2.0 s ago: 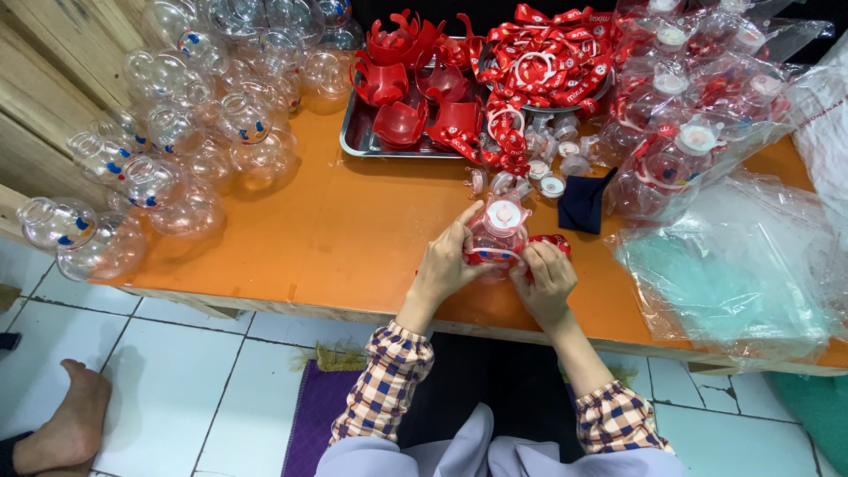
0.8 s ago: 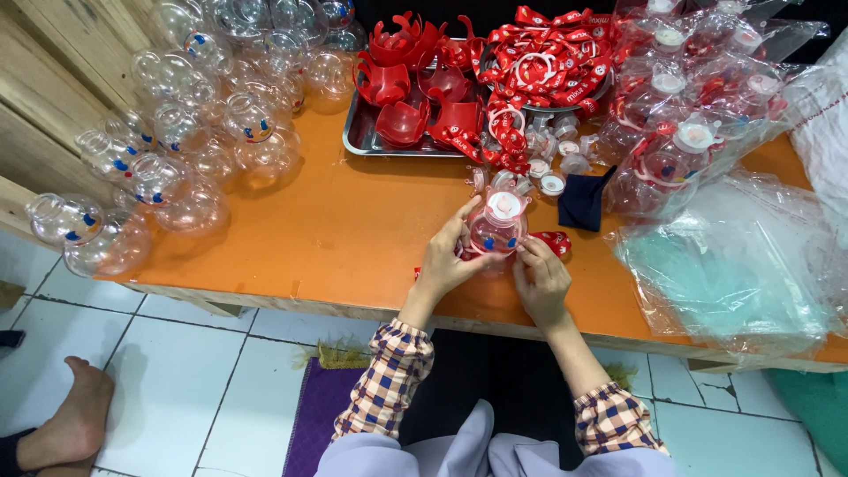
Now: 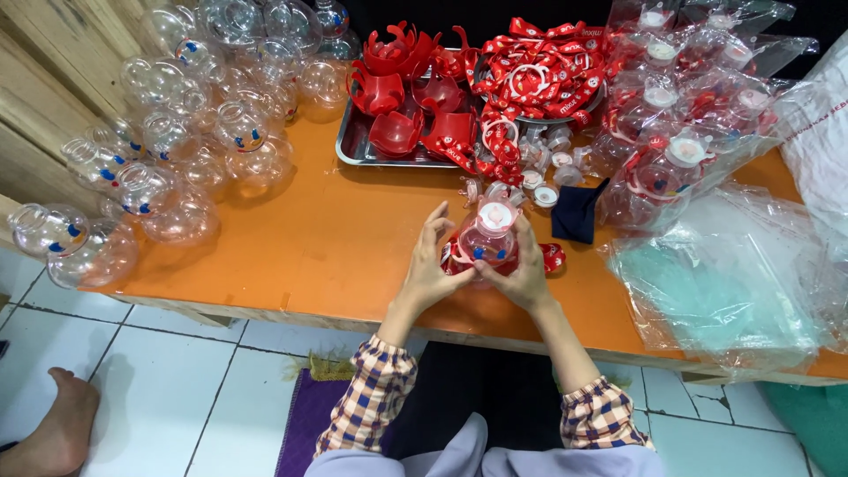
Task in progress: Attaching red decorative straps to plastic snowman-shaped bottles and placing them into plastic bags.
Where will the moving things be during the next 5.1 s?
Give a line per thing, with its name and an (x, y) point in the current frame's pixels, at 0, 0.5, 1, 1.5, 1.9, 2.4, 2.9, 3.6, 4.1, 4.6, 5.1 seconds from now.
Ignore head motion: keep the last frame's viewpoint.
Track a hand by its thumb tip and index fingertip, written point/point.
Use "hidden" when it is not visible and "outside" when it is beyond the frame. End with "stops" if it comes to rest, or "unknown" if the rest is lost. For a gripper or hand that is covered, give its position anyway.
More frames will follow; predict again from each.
red printed strap with ring: (546, 257) (451, 257) (441, 272) (441, 271) (437, 268) (545, 257) (522, 257) (529, 266) (529, 269) (532, 259) (548, 258)
left hand: (479, 268)/(453, 227) (464, 260)/(460, 237) (450, 237)/(443, 258) (450, 237)/(450, 248) (440, 236)/(433, 240) (504, 288)/(468, 203) (502, 272)/(469, 206) (504, 277)/(471, 210) (502, 278)/(474, 211) (505, 280)/(475, 211) (501, 281)/(472, 226)
right hand: (473, 265)/(504, 210) (468, 268)/(513, 210) (469, 270)/(513, 215) (470, 271)/(514, 215) (466, 272)/(506, 214) (469, 271)/(506, 211) (508, 264)/(508, 239) (514, 246)/(515, 265) (526, 253)/(524, 260) (529, 258)/(530, 257) (577, 271)/(583, 249)

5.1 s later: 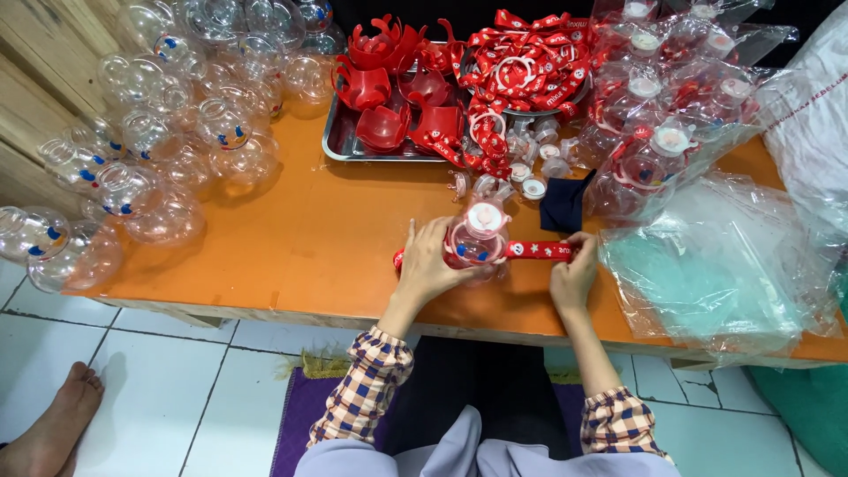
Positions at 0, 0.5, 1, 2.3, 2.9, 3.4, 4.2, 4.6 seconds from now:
clear snowman bottle with white cap: (477, 244) (460, 232) (400, 186) (405, 181) stops
red printed strap with ring: (538, 250) (530, 249) (467, 241) (430, 237) stops
clear plastic bag: hidden hidden hidden (626, 292) (508, 293) (480, 290) (475, 283) (475, 283)
left hand: (491, 274)/(461, 219) (475, 267)/(443, 214) (423, 219)/(380, 169) (430, 255)/(422, 242) (439, 263)/(441, 256) (423, 253)/(419, 243) stops
right hand: (567, 262)/(572, 240) (565, 257)/(569, 234) (527, 251)/(544, 233) (572, 279)/(570, 257) (442, 289)/(438, 259) (533, 237)/(538, 228) (505, 273)/(530, 261) (521, 269)/(530, 270)

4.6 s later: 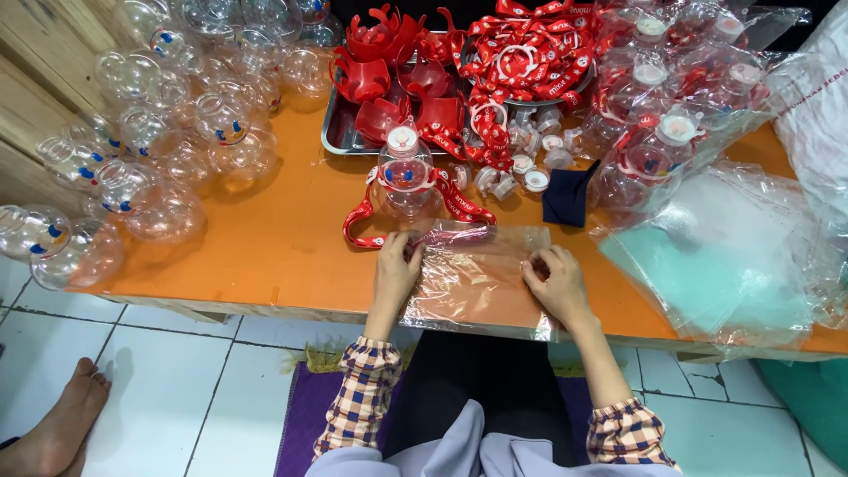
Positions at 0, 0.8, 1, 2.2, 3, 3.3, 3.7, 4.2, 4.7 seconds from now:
clear snowman bottle with white cap: (405, 176) (405, 176) (405, 176) (405, 176) (405, 176) (405, 176) (404, 175) (359, 125) (410, 148)
red printed strap with ring: (431, 235) (431, 235) (431, 235) (431, 235) (431, 235) (431, 235) (450, 225) (434, 184) (455, 157)
left hand: (424, 247)/(420, 238) (482, 279)/(457, 240) (478, 278)/(453, 241) (471, 270)/(447, 239) (464, 287)/(441, 255) (438, 238)/(398, 209) (441, 208)/(371, 160) (409, 155)/(337, 126) (454, 187)/(391, 153)
right hand: (524, 264)/(532, 265) (538, 257)/(540, 258) (561, 250)/(559, 252) (553, 272)/(555, 285) (518, 300)/(524, 279) (492, 301)/(498, 272) (456, 306)/(463, 268) (451, 309)/(465, 252) (446, 297)/(463, 245)

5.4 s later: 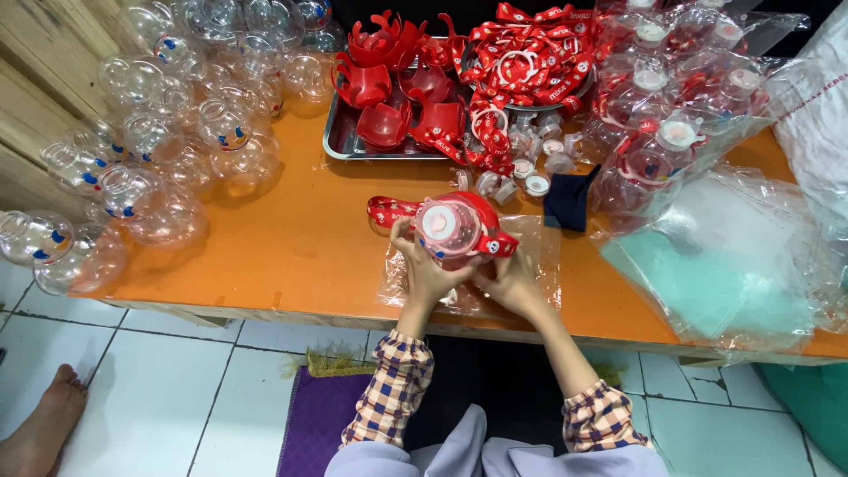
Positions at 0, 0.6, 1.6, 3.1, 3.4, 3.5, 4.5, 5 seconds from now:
clear snowman bottle with white cap: (452, 229) (452, 232) (436, 222) (446, 210) (437, 210) (438, 211) (440, 210) (444, 213)
red printed strap with ring: (401, 212) (489, 226) (528, 195) (530, 243) (526, 246) (525, 244) (528, 225) (529, 219)
left hand: (480, 261)/(425, 208) (478, 266)/(427, 216) (463, 250)/(409, 211) (469, 251)/(415, 208) (460, 257)/(411, 215) (459, 256)/(409, 213) (459, 260)/(412, 214) (464, 260)/(416, 214)
right hand: (460, 274)/(482, 242) (501, 224)/(507, 218) (595, 162)/(572, 161) (578, 261)/(585, 242) (581, 273)/(576, 245) (593, 271)/(581, 254) (587, 215)/(574, 218) (581, 206)/(585, 216)

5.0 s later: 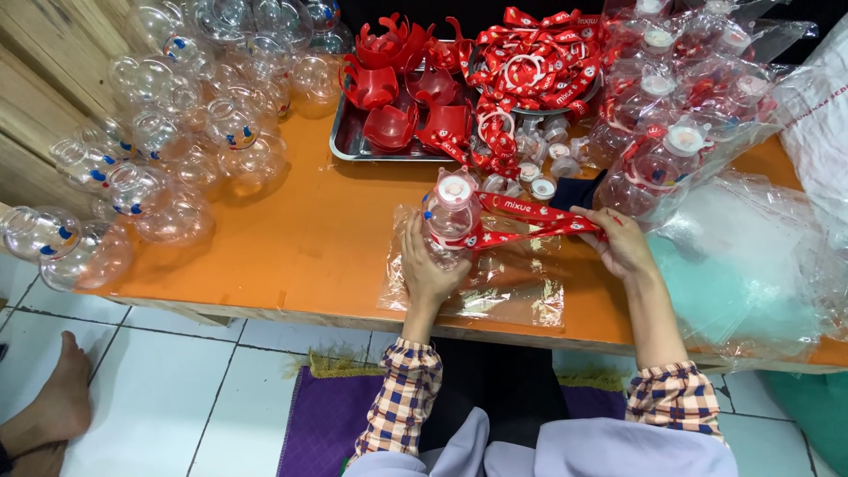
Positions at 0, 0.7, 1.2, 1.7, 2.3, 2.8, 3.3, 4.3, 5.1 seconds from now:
clear snowman bottle with white cap: (450, 216) (447, 215) (450, 214) (451, 215) (454, 215) (454, 216) (455, 218) (472, 228) (487, 231)
red printed strap with ring: (535, 223) (528, 232) (520, 237) (524, 241) (518, 230) (501, 230) (496, 229) (506, 230) (521, 235)
left hand: (470, 264)/(423, 217) (466, 264)/(420, 217) (468, 265)/(423, 218) (470, 266)/(426, 216) (470, 268)/(427, 218) (472, 269)/(428, 218) (469, 268)/(428, 218) (478, 276)/(443, 216) (484, 271)/(459, 217)
right hand: (587, 211)/(591, 221) (569, 207)/(548, 185) (533, 237)/(547, 250) (543, 234)/(535, 222) (542, 228)/(532, 234) (532, 210)/(522, 215) (498, 221)/(515, 229) (504, 239)/(497, 228) (497, 231)/(509, 189)

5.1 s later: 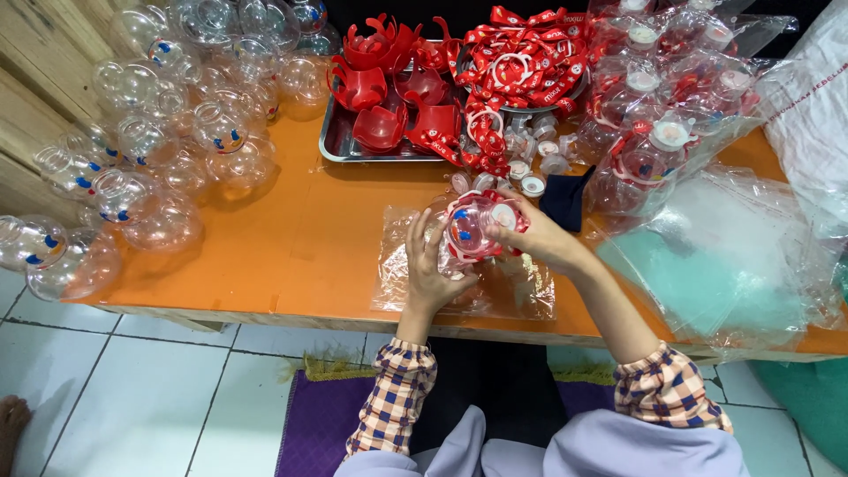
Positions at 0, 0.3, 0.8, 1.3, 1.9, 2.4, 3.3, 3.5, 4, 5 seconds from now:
clear snowman bottle with white cap: (474, 231) (476, 229) (483, 226) (535, 221) (560, 229) (559, 229) (545, 241) (539, 245) (538, 242) (552, 234)
red printed strap with ring: (507, 233) (513, 235) (526, 221) (577, 248) (592, 265) (589, 266) (584, 269) (583, 269) (584, 268) (589, 267)
clear plastic bag: (466, 266) (466, 266) (466, 266) (463, 264) (417, 252) (411, 252) (422, 254) stops
left hand: (473, 269)/(446, 217) (480, 266)/(447, 217) (481, 264)/(456, 220) (453, 247)/(445, 238) (432, 261)/(420, 239) (475, 262)/(471, 257) (474, 244)/(475, 242) (482, 244)/(483, 239) (476, 246)/(477, 241) (478, 252)/(474, 251)
right hand: (483, 230)/(495, 188) (481, 235)/(495, 213) (494, 219)/(511, 206) (600, 215)/(587, 213) (625, 231)/(604, 227) (626, 233)/(604, 230) (614, 231)/(592, 228) (611, 232)/(590, 229) (609, 230)/(591, 231) (622, 227)/(595, 224)

